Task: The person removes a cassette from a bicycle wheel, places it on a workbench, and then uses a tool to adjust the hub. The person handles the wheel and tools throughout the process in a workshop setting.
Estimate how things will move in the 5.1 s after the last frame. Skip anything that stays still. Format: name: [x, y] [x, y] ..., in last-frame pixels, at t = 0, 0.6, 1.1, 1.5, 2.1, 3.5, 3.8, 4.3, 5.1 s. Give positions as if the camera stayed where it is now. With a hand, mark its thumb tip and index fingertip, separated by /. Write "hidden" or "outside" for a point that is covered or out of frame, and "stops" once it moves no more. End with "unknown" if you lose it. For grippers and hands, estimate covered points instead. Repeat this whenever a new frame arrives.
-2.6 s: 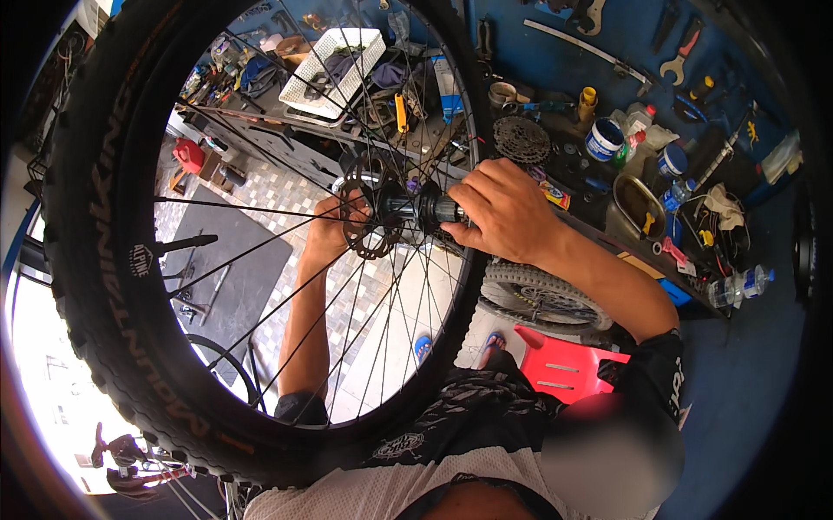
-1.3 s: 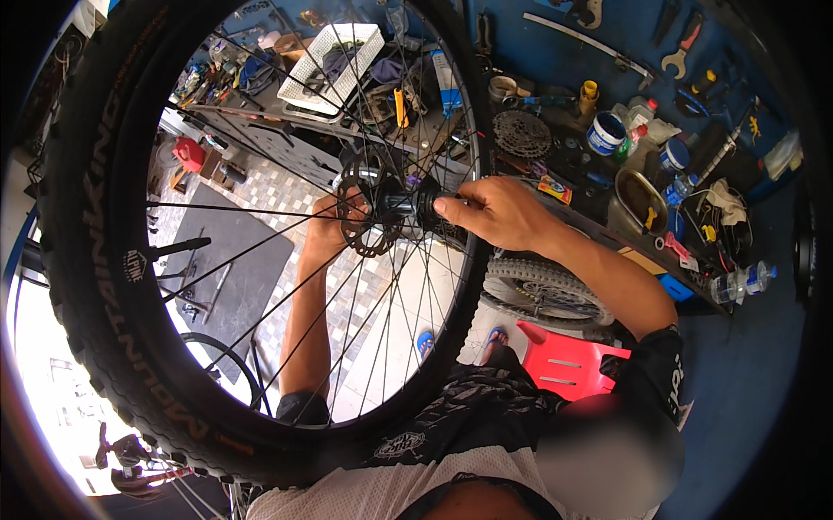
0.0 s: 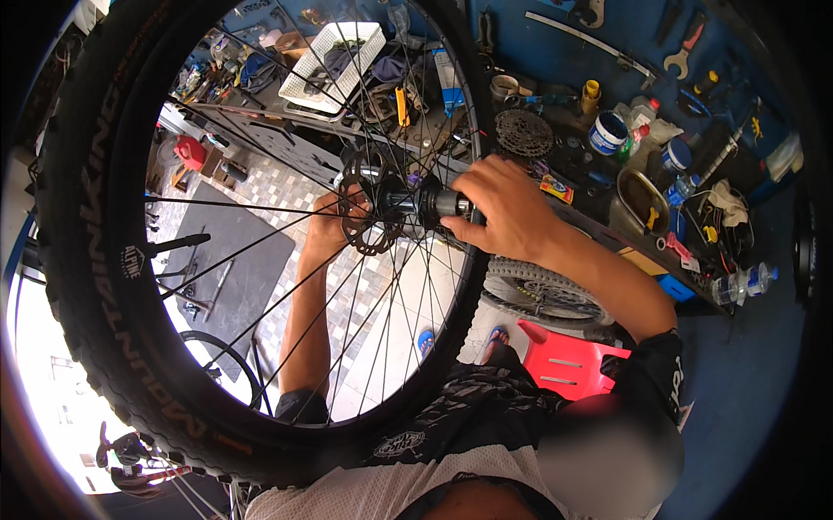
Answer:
right hand: [441, 227]/[459, 186] [442, 226]/[463, 195] [445, 222]/[471, 203] [442, 192]/[468, 225] [442, 226]/[458, 186] [444, 207]/[474, 214] [443, 226]/[464, 192] [448, 227]/[465, 193] [449, 203]/[470, 218]

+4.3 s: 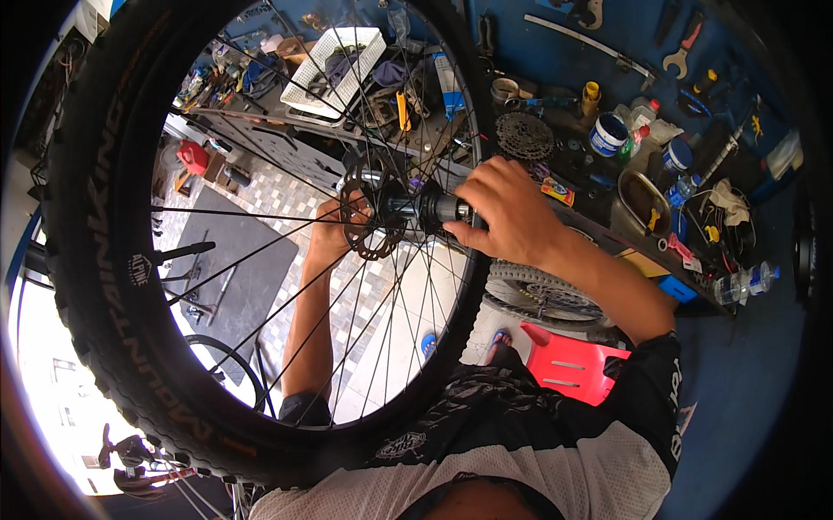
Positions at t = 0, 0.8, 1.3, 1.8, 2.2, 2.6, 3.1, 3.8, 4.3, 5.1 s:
mountain bike wheel with black knobby tire and disc rotor: [380, 211] [383, 207] [379, 202] [365, 204] [352, 212] [348, 232] [344, 261] [356, 263] [363, 233] [374, 251]
left hand: [372, 212]/[367, 211] [371, 210]/[370, 204] [113, 256]/[128, 195] [101, 305]/[91, 245] [108, 303]/[96, 259] [119, 340]/[101, 302] [147, 355]/[131, 332] [156, 364]/[139, 343] [156, 365]/[129, 334] [223, 407]/[185, 373]
right hand: [449, 232]/[466, 197] [450, 208]/[470, 222] [492, 255]/[530, 187] [573, 267]/[591, 246] [595, 207]/[613, 207] [600, 211]/[603, 209] [472, 82]/[471, 76] [418, 87]/[430, 85] [498, 136]/[496, 121] [485, 238]/[473, 256]

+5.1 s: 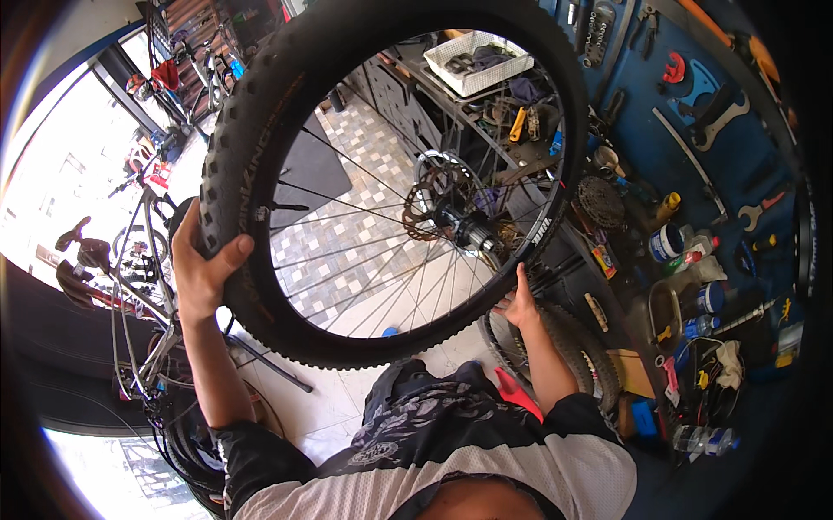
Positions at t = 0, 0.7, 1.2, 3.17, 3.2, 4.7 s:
mountain bike wheel with black knobby tire and disc rotor: [440, 211] [245, 222] [261, 246] [340, 289] [340, 287] [309, 234]
left hand: [247, 237]/[225, 194] [206, 244]/[188, 195] [253, 236]/[243, 207] [329, 285]/[315, 262] [330, 284]/[316, 261] [291, 237]/[278, 220]
right hand: [521, 265]/[500, 277] [389, 271]/[393, 278] [434, 309]/[439, 316] [437, 337]/[448, 334] [436, 336]/[448, 333] [371, 184]/[383, 179]

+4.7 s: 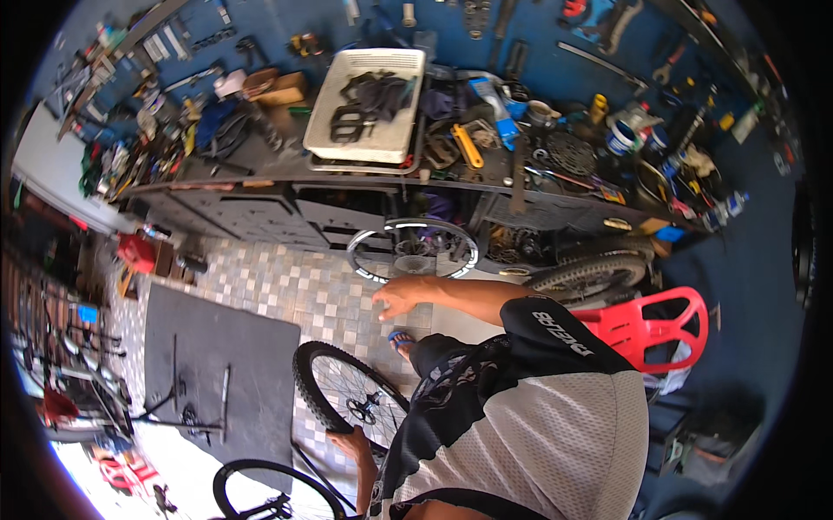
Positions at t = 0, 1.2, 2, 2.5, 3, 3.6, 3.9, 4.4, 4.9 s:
mountain bike wheel with black knobby tire and disc rotor: [361, 408] [481, 377] [513, 355] [494, 386] [443, 411] [415, 392] [415, 383] [400, 348] [403, 345]
dark gray cloth: [380, 95] [380, 95] [380, 95] [380, 95] [380, 95] [380, 95] [380, 95] [380, 81] [378, 67]
left hand: [354, 429]/[323, 429] [472, 384]/[453, 365] [513, 371]/[487, 356] [497, 409]/[465, 419] [459, 423]/[433, 441] [427, 402]/[398, 414] [422, 389]/[392, 400] [433, 359]/[395, 369] [354, 211]/[343, 222]
right hand: [385, 321]/[379, 303] [635, 278]/[635, 261] [641, 213]/[637, 202] [594, 188]/[584, 173] [443, 247]/[423, 229] [441, 229]/[432, 211] [463, 170]/[457, 155] [377, 73]/[376, 61] [385, 59]/[386, 44]

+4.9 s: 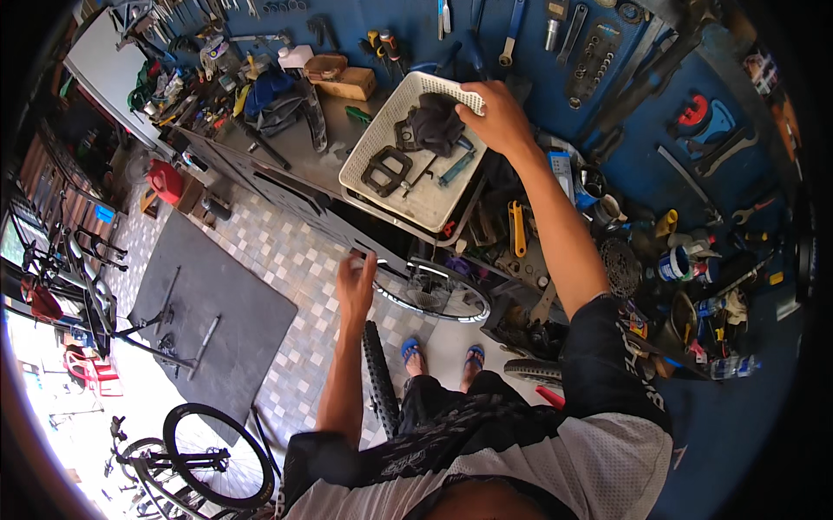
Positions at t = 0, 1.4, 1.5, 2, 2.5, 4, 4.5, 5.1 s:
mountain bike wheel with black knobby tire and disc rotor: [381, 383] [381, 383] [381, 383] [381, 383] [381, 383] [381, 383] [382, 378] [372, 367]
white plastic basket: [414, 151] [295, 182] [334, 170] [420, 140] stops
long blue cardboard box: [562, 175] [562, 175] [562, 175] [562, 175] [562, 175] [551, 190] [596, 148] [555, 161]
purple-gray rag: [509, 169] [509, 169] [509, 169] [509, 169] [517, 166] [525, 146] stops
left hand: [373, 258]/[361, 259] [266, 257]/[270, 249] [298, 241]/[300, 233] [390, 184]/[385, 188] [382, 184]/[371, 199] [443, 293]/[438, 294] [436, 337]/[429, 336] [410, 354]/[388, 326]
right hand: [460, 107]/[466, 87] [531, 216]/[535, 206] [544, 214]/[549, 206] [537, 206]/[542, 168] [542, 178]/[549, 160] [545, 215]/[564, 193] [602, 166]/[610, 155] [552, 172]/[564, 164]

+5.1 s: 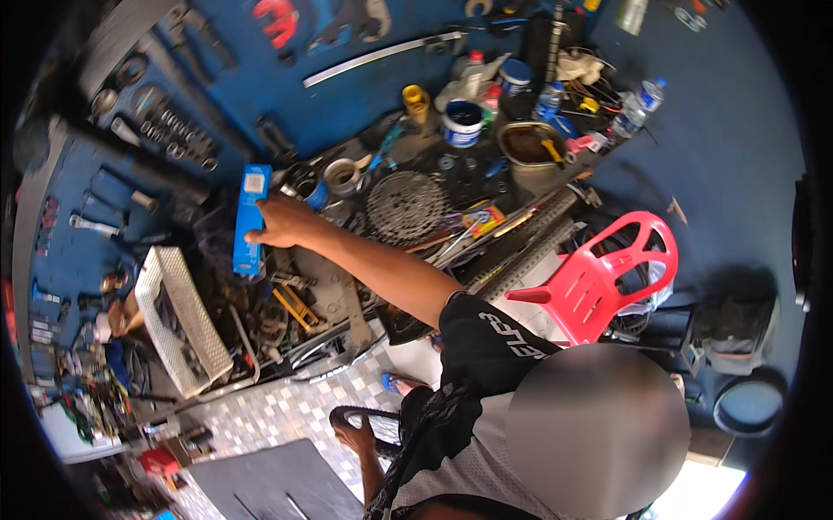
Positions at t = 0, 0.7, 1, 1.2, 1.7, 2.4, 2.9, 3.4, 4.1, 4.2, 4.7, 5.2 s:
mountain bike wheel with black knobby tire and disc rotor: [375, 432] [388, 427] [407, 426] [412, 424] [434, 406] [454, 397] [456, 400] [451, 401] [457, 403] [455, 400] [473, 408] [464, 431]
silver bicycle cassette: [406, 208] [406, 208] [406, 208] [406, 208] [406, 208] [406, 208] [406, 208] [394, 211] [382, 205] [395, 206] [404, 220] [395, 265]
left hand: [365, 416]/[332, 415] [429, 422]/[388, 445] [457, 431]/[417, 453] [468, 431]/[428, 451] [485, 421]/[441, 437] [506, 398]/[468, 423] [508, 398]/[478, 420] [493, 405]/[466, 425] [498, 404]/[471, 425] [496, 403]/[469, 423] [497, 423]/[482, 445] [473, 459]/[471, 473]
right hand: [251, 237]/[261, 209] [406, 206]/[406, 178] [493, 225]/[489, 200] [528, 214]/[525, 195] [557, 153]/[559, 144] [544, 143]/[544, 131] [443, 224]/[396, 202] [434, 221]/[384, 201] [417, 202]/[370, 190] [426, 208]/[375, 192] [428, 222]/[382, 194] [348, 399]/[314, 391]

